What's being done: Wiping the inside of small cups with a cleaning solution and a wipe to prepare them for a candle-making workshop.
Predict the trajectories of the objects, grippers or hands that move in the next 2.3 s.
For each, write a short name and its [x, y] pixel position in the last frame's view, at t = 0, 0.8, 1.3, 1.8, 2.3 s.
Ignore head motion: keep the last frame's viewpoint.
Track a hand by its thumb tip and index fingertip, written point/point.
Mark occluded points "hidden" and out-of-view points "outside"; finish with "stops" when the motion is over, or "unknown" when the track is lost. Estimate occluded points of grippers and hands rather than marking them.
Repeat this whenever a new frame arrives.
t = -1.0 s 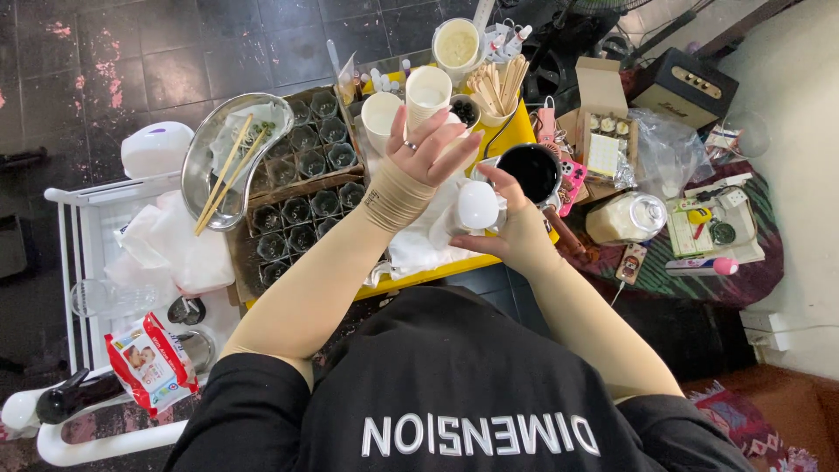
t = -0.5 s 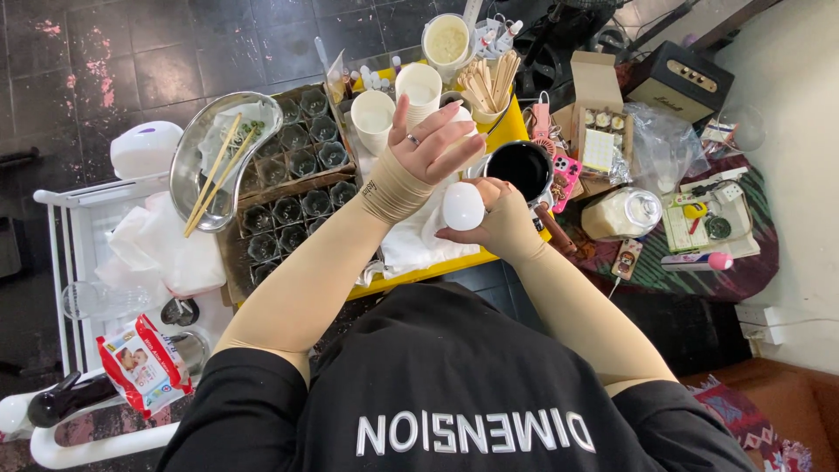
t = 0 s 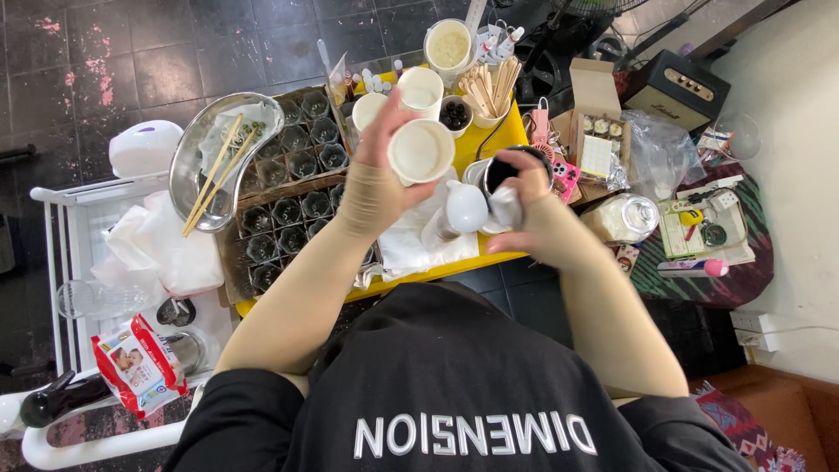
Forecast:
small white paper cup: [421, 151] [327, 296] [291, 269] [312, 250] [316, 267]
white wipe: [503, 208] [413, 254] [336, 294] [344, 296] [353, 298]
left hand: [441, 188]/[406, 101] [343, 335]/[309, 220] [312, 305]/[277, 258] [271, 207]/[316, 208] [313, 301]/[301, 250]
right hand: [482, 251]/[499, 154] [387, 306]/[358, 298] [336, 331]/[279, 277] [348, 276]/[310, 266] [355, 366]/[312, 281]

